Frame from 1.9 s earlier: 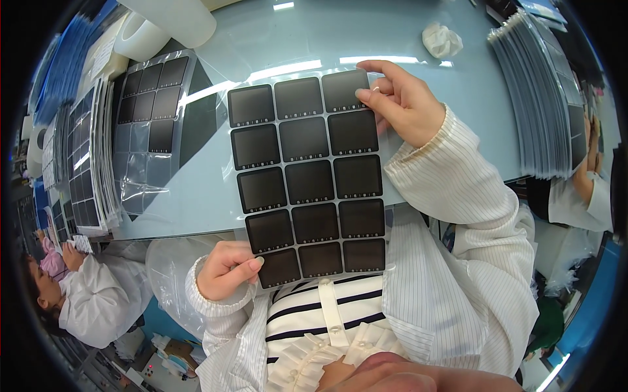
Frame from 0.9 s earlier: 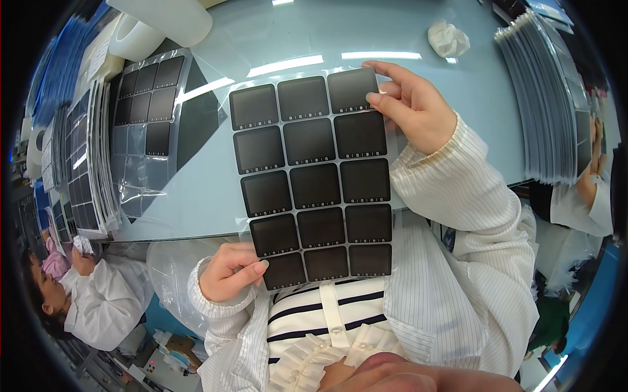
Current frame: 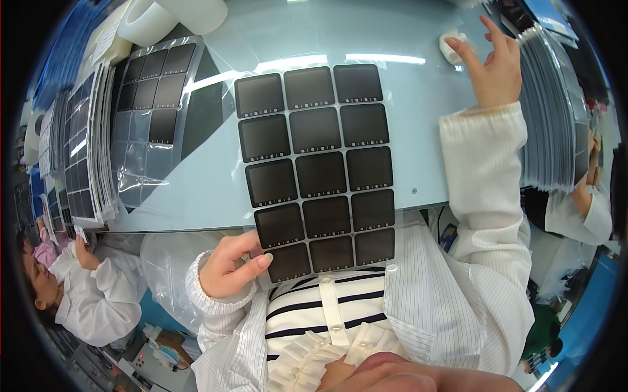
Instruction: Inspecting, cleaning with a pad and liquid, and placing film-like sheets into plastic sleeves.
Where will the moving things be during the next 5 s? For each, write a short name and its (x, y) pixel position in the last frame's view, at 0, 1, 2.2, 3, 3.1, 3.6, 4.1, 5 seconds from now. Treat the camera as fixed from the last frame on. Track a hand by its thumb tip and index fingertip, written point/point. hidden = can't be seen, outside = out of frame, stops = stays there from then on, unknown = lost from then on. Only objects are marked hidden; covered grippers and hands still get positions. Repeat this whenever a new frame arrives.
clear sheet with full grid of black panels: (320, 173) (318, 170) (351, 165) (320, 182) (319, 182) (329, 124) (331, 114) (326, 170)
crumpled white cleaning pad: (453, 47) (389, 71) (451, 45) stops
black film panel: (364, 124) (354, 125) (358, 117) (342, 115) (341, 115) (231, 236) hidden hidden
left hand: (267, 259)/(274, 251) (249, 244)/(253, 258) (318, 162)/(313, 149) (346, 100)/(319, 116) (339, 99)/(319, 116) (206, 227)/(208, 244) (208, 195)/(213, 192) (262, 239)/(286, 257)
right hand: (457, 40)/(479, 20) (391, 81)/(393, 64) (420, 129)/(402, 109) (352, 94)/(345, 106) (349, 94)/(344, 106) (392, 61)/(381, 66) (397, 51)/(384, 52) (402, 54)/(390, 49)

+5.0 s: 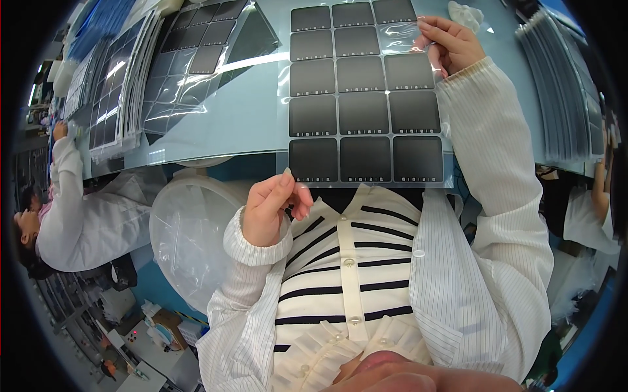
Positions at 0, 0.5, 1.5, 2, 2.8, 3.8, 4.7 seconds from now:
clear sheet with full grid of black panels: (360, 75) (357, 68) (357, 53) stops
clear sheet partly filled with black panels: (182, 62) (182, 62) (186, 69) (204, 75) (205, 186) (149, 44) (173, 63)
black film panel: (174, 40) (174, 40) (172, 43) (182, 55) (128, 74) (402, 21) (399, 42)
left hand: (283, 173)/(304, 201) (282, 175)/(301, 207) (187, 86)/(156, 71) (194, 101)/(145, 93) (118, 157)/(134, 107) (99, 65)/(110, 44) (115, 86)/(117, 59)
right hand: (426, 24)/(416, 22) (424, 24)/(415, 23) (438, 19)/(438, 24) (436, 18)/(433, 20) (148, 97)/(146, 56) (422, 36)/(415, 23) (406, 60)/(404, 41)

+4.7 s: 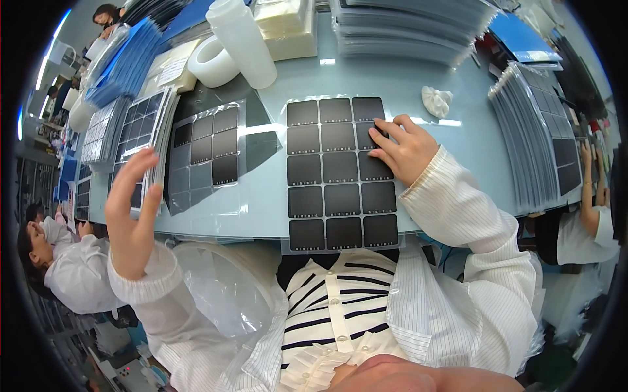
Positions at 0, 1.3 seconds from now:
crumpled white cleaning pad: (437, 101) (368, 98)
translucent plastic squeeze bottle: (243, 43) (297, 101)
left hand: (159, 186)/(154, 159) (274, 129)/(272, 82)
right hand: (378, 148)/(376, 132) (380, 91)/(361, 93)

